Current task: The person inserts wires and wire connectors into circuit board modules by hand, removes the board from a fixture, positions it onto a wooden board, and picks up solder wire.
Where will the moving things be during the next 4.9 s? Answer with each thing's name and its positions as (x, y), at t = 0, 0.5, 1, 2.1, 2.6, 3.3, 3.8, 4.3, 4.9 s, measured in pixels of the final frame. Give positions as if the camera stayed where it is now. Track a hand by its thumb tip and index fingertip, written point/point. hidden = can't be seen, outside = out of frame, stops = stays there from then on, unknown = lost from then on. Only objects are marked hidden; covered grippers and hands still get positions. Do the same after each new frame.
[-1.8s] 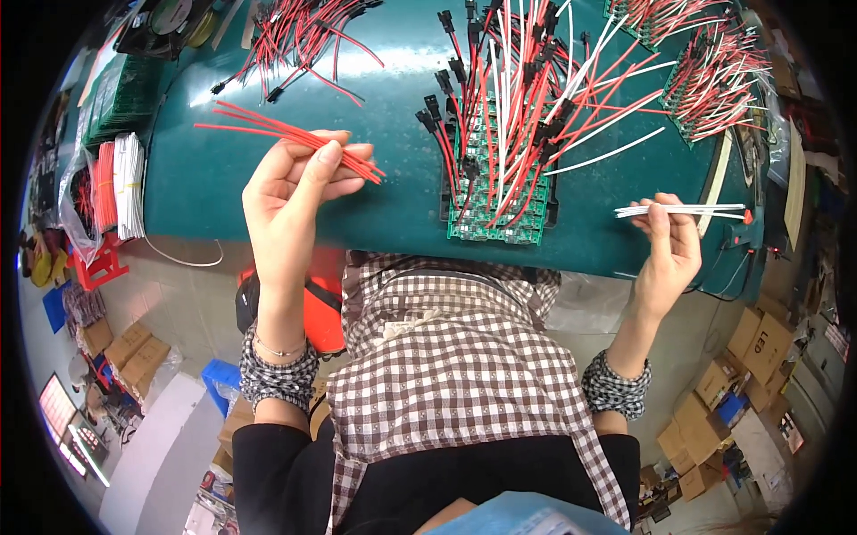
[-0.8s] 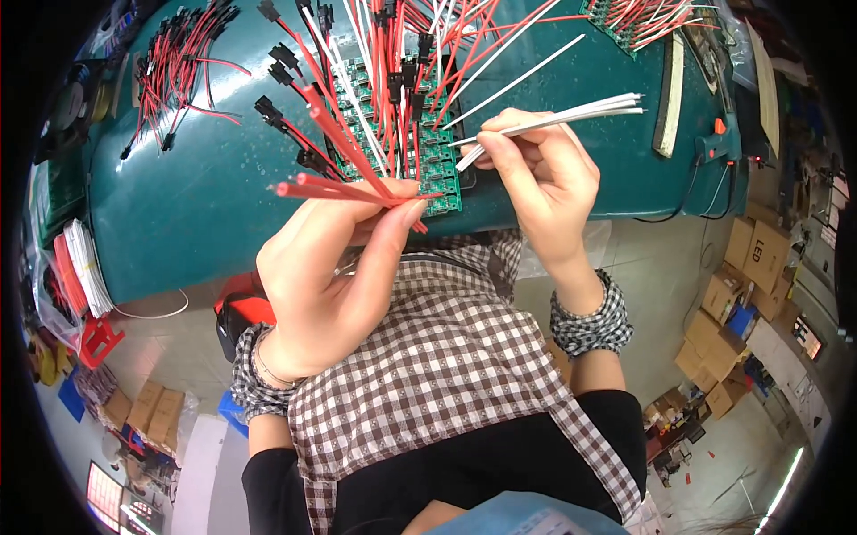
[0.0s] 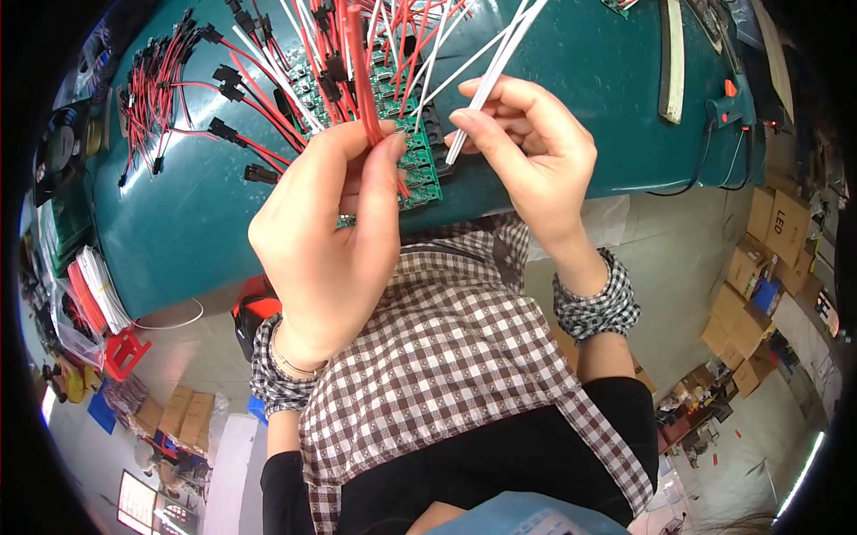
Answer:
bunch of red wires: (367, 107) (374, 104) (371, 100) (358, 116) (372, 118) (375, 118) (388, 111) (373, 124) (363, 129)
bunch of white wires: (493, 74) (497, 77) (509, 73) (521, 112) (469, 87) (482, 92) (477, 90) (545, 131) (528, 147)
left hand: (389, 148)/(380, 131) (386, 142)/(375, 133) (386, 141)/(375, 132) (390, 166)/(374, 151) (388, 168)/(377, 154) (390, 163)/(380, 151) (399, 160)/(389, 144) (397, 180)/(382, 164) (393, 188)/(382, 175)
right hand: (458, 119)/(466, 88) (463, 120)/(471, 96) (469, 118)/(474, 100) (446, 138)/(462, 125) (439, 140)/(456, 112) (450, 136)/(464, 106) (447, 130)/(456, 101) (471, 147)/(488, 128) (447, 163)/(468, 152)

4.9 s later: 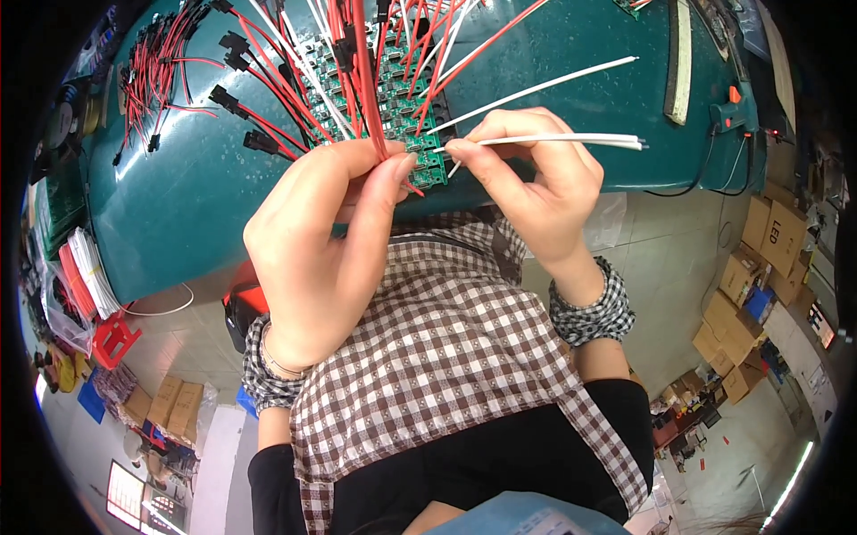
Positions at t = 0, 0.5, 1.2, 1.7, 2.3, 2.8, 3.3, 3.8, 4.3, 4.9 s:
bunch of red wires: (371, 107) (387, 100) (347, 133) (343, 133) (349, 126) (365, 117) (436, 95) hidden hidden hidden
bunch of white wires: (536, 138) (492, 89) (547, 155) (538, 149) (514, 107) (505, 93) (500, 82) (500, 82) hidden hidden
left hand: (399, 169)/(388, 154) (403, 157)/(391, 145) (406, 172)/(390, 168) (405, 174)/(388, 171) (398, 165)/(394, 168) (416, 171)/(397, 166) (435, 177)/(418, 152) (416, 210)/(406, 179) (414, 212)/(340, 134) (444, 178)/(328, 83)
right hand: (454, 148)/(477, 138) (446, 143)/(473, 105) (455, 156)/(482, 139) (450, 156)/(476, 139) (441, 156)/(467, 130) (445, 149)/(468, 98) (488, 155)/(538, 84) (500, 105)/(496, 98) (486, 68)/(479, 42) (465, 52)/(456, 21)

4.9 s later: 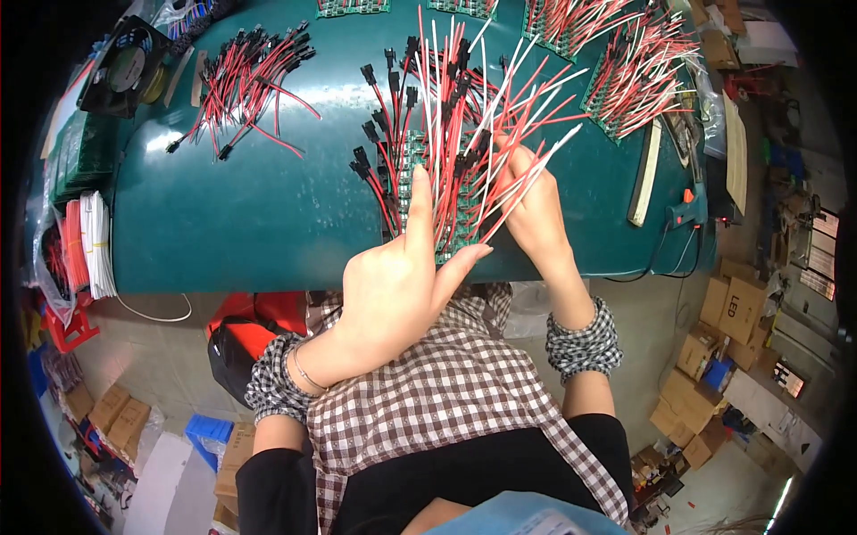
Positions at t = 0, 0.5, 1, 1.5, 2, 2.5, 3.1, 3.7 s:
green circuit board panel with wires: (439, 194) (439, 194) (440, 201) (442, 199) (455, 202) (511, 217) (536, 223) (536, 222)
left hand: (477, 257)/(415, 169) (405, 280)/(380, 268) (401, 272)/(385, 271) (401, 268)/(386, 270) (412, 272)/(398, 274) (472, 280)/(456, 275) (498, 277)/(478, 276) (498, 279)/(479, 276)
right hand: (497, 165)/(494, 137) (492, 153)/(490, 141) (486, 151)/(482, 138) (488, 140)/(482, 131) (500, 140)/(495, 135) (565, 172)/(551, 160) (578, 185)/(570, 182) (574, 185)/(570, 181)

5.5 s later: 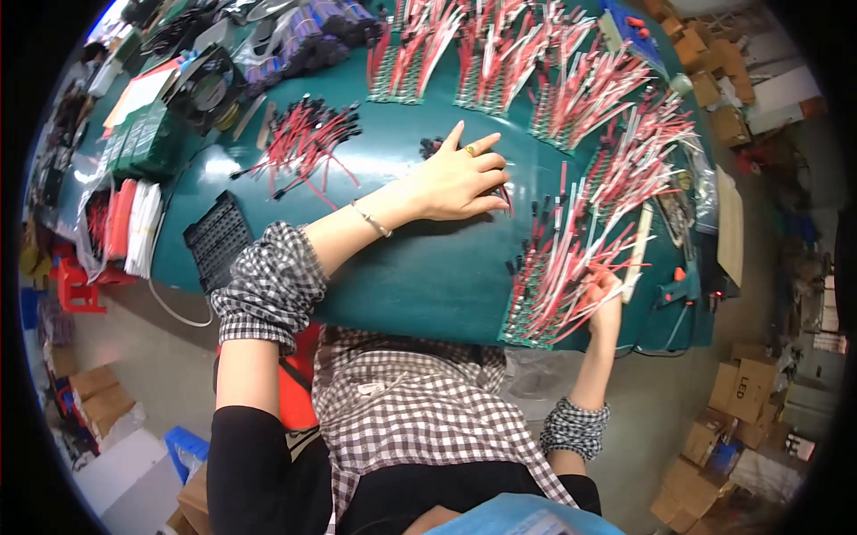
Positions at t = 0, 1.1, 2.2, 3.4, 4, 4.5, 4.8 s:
green circuit board panel with wires: (546, 292) (556, 294) (533, 295) (468, 253) (469, 250) (478, 247) (476, 245)
left hand: (494, 206)/(496, 177) (502, 356)/(489, 342) (489, 339)/(475, 336) (429, 304)/(412, 304) (431, 302)/(418, 302) (436, 307)/(427, 299) (431, 313)/(427, 298)
right hand: (582, 274)/(582, 263) (590, 276)/(591, 263) (572, 263)/(569, 259) (505, 205)/(504, 203) (522, 227)/(519, 211) (484, 305)/(545, 277) (441, 296)/(541, 270)

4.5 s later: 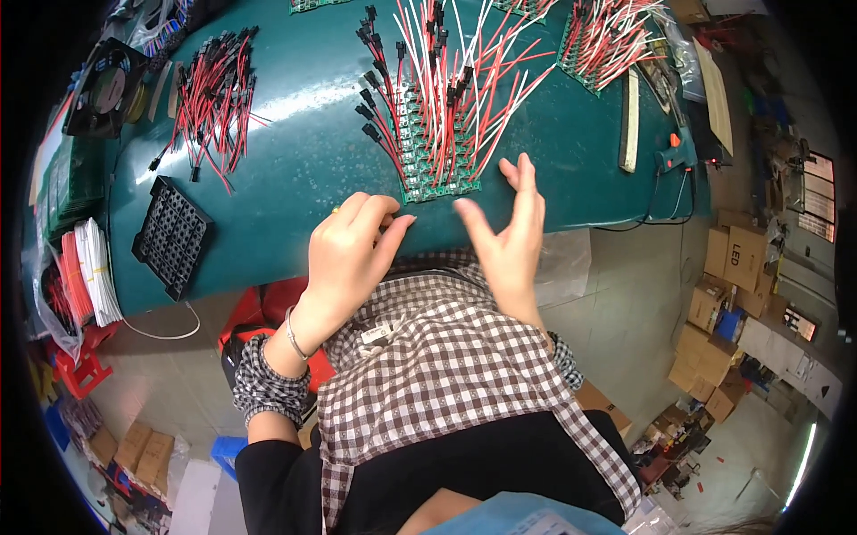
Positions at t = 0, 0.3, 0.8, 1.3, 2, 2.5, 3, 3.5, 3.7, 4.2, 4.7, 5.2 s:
green circuit board panel with wires: (437, 139) (433, 138) (465, 125) (461, 130) (468, 122) (468, 117) (469, 116) (465, 119) (461, 116) (458, 123) (453, 129) (450, 133)
black pouch with strap: (232, 356) (232, 356) (232, 356) (232, 356) (254, 368) (257, 363) (270, 375) (267, 358) (271, 359) (298, 360) stops
left hand: (404, 222)/(390, 216) (399, 231)/(390, 215) (373, 252)/(362, 224) (201, 252)/(197, 248) (312, 330)/(310, 315) (348, 362)/(356, 350) (262, 347)/(225, 332) (297, 342)/(294, 318) (308, 351)/(305, 325) (309, 287)/(295, 276) (318, 312)/(308, 306) (415, 246)/(420, 232)
right hand: (459, 205)/(525, 159) (407, 207)/(519, 151) (436, 189)/(534, 144) (439, 194)/(535, 147) (445, 184)/(537, 135) (445, 181)/(533, 131) (446, 178)/(532, 129) (447, 179)/(524, 128) (446, 181)/(525, 129) (444, 185)/(520, 134) (421, 194)/(523, 140) (429, 195)/(528, 143)

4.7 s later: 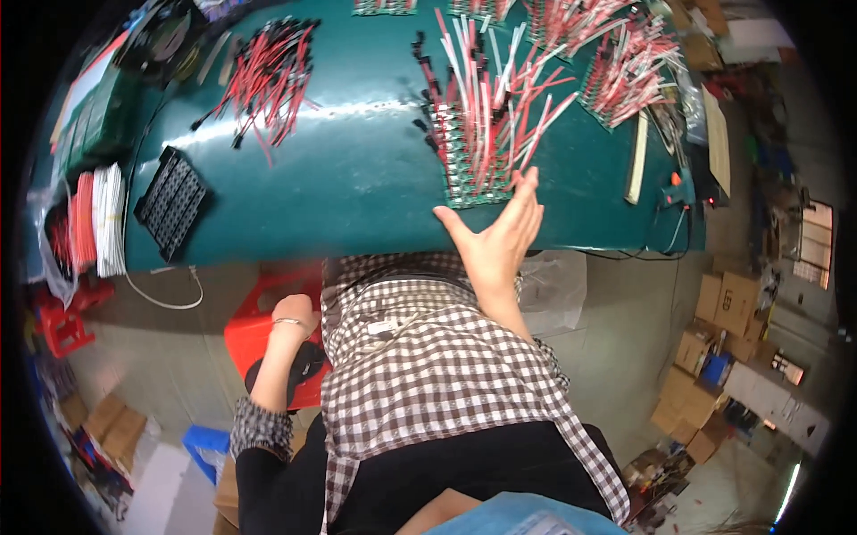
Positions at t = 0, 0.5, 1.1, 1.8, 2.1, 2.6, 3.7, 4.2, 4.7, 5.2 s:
green circuit board panel with wires: (474, 152) (471, 156) (490, 153) (485, 156) (483, 163) (479, 160) (502, 145) (505, 148) (484, 184) (485, 195)
left hand: (317, 316)/(307, 309) (428, 258)/(435, 244) (207, 342)/(211, 353) (235, 337)/(247, 350) (233, 325)/(234, 342) (311, 294)/(308, 285) (409, 127)/(474, 112) (419, 114)/(514, 103) (433, 130)/(527, 136) (406, 133)/(522, 150)
right hand: (437, 211)/(537, 170) (444, 212)/(542, 173) (465, 208)/(550, 167) (465, 209)/(551, 170) (459, 209)/(549, 173) (463, 209)/(551, 168) (485, 207)/(598, 161) (472, 226)/(607, 169) (576, 132)/(565, 113) (549, 114)/(540, 100)

